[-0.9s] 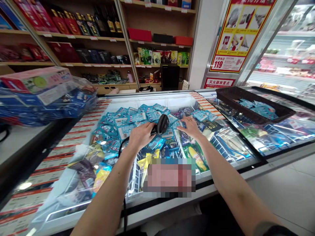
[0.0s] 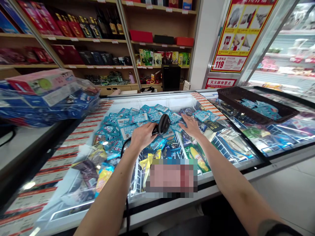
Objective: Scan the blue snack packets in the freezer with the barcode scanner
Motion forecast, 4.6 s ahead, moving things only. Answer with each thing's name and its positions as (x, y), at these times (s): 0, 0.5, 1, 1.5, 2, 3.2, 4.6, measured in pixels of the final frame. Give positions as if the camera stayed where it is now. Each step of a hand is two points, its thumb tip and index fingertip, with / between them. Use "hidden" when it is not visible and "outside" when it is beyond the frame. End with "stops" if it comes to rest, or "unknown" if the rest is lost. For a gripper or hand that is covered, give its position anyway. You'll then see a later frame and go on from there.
black barcode scanner: (163, 125) (163, 125) (166, 126) (168, 126) (169, 129) (170, 129) (165, 125)
blue snack packet: (176, 119) (180, 122) (184, 118) (185, 117) (185, 117) (184, 117) (194, 116)
left hand: (157, 133)/(157, 126) (156, 133)/(157, 126) (158, 134)/(159, 127) (158, 135)/(161, 127) (160, 137)/(163, 129) (161, 136)/(164, 129) (158, 134)/(159, 126)
right hand: (180, 124)/(181, 118) (180, 124)/(185, 117) (184, 122)/(189, 114) (188, 119)/(190, 116) (190, 119)/(189, 118) (190, 119)/(190, 118) (174, 132)/(181, 125)

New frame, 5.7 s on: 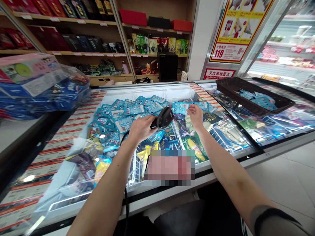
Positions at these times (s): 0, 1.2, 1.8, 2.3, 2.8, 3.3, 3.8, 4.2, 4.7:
blue snack packet: (181, 108) (181, 107) (181, 108) (182, 108) (188, 105) (191, 105) stops
right hand: (188, 109)/(189, 107) (188, 110)/(188, 108) (188, 110)/(189, 108) (188, 110)/(191, 105) (193, 110)/(195, 105) (190, 110)/(190, 110) (188, 111)/(187, 112) (172, 119)/(173, 117) (174, 120)/(176, 116)

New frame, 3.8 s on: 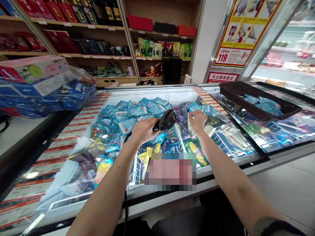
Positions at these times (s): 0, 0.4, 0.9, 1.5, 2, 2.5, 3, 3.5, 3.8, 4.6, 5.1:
black barcode scanner: (166, 121) (163, 118) (163, 117) (163, 117) (164, 119) (166, 122) (167, 122) (168, 123) (166, 121) (165, 118) (158, 117)
blue snack packet: hidden hidden (174, 123) (176, 122) (182, 111) (182, 112) (181, 112) (181, 112) (184, 109) (192, 110) (189, 109)
left hand: (158, 128)/(159, 121) (157, 126)/(157, 119) (156, 126)/(156, 119) (157, 126)/(156, 119) (157, 127)/(156, 120) (157, 130)/(160, 123) (159, 130)/(161, 123) (160, 130)/(162, 123) (158, 129)/(159, 122) (158, 127)/(158, 120) (150, 126)/(151, 118)
right hand: (191, 114)/(190, 115) (175, 122)/(176, 120) (177, 122)/(178, 118) (176, 126)/(179, 119) (187, 114)/(189, 113) (187, 114)/(188, 112) (186, 114)/(188, 113) (186, 114)/(188, 113) (190, 113)/(192, 110) (196, 114)/(195, 110) (189, 115)/(190, 111)

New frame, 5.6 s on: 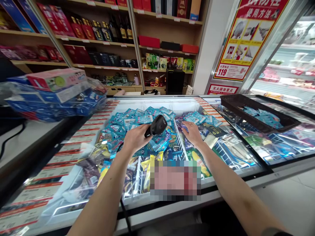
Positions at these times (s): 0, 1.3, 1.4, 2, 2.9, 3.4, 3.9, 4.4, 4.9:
black barcode scanner: (157, 126) (158, 129) (158, 129) (160, 129) (167, 132) (166, 132) stops
blue snack packet: hidden (169, 120) (171, 121) (178, 116) (181, 121) (182, 122) (182, 120) (196, 118) (196, 118)
left hand: (151, 134)/(151, 127) (151, 136)/(151, 130) (151, 137)/(152, 130) (152, 137)/(153, 130) (158, 139)/(160, 132) stops
right hand: (183, 128)/(182, 122) (172, 123)/(173, 117) (173, 121)/(177, 116) (182, 120)/(186, 113) (186, 124)/(188, 123) (186, 124)/(187, 123) (187, 123)/(189, 122) (200, 120)/(207, 116) (198, 121)/(204, 116)

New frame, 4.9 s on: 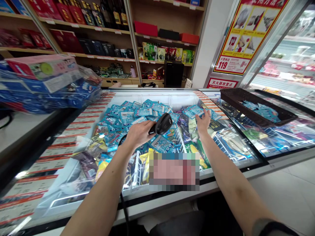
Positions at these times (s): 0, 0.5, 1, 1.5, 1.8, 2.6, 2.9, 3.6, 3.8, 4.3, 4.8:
blue snack packet: (162, 144) (162, 144) (162, 144) (165, 138) (174, 127) (180, 114) stops
right hand: (197, 114)/(204, 109) (187, 117)/(187, 117) (168, 146)/(169, 138) (170, 142)/(171, 135) (178, 131)/(179, 126) (185, 118)/(188, 116) stops

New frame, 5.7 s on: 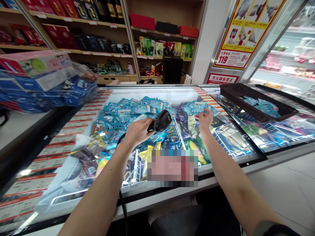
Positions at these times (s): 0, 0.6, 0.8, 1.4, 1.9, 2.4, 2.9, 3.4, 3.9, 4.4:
blue snack packet: hidden hidden hidden (169, 119) (174, 118) (183, 112) (183, 114) (184, 109) stops
right hand: (201, 112)/(204, 109) (196, 116)/(196, 114) (198, 115)/(197, 113) (175, 126)/(171, 124) (175, 123)/(181, 117) (183, 116)/(188, 110) (192, 112)/(188, 111) (190, 114)/(192, 108) (189, 113)/(189, 111) (189, 113)/(189, 111)

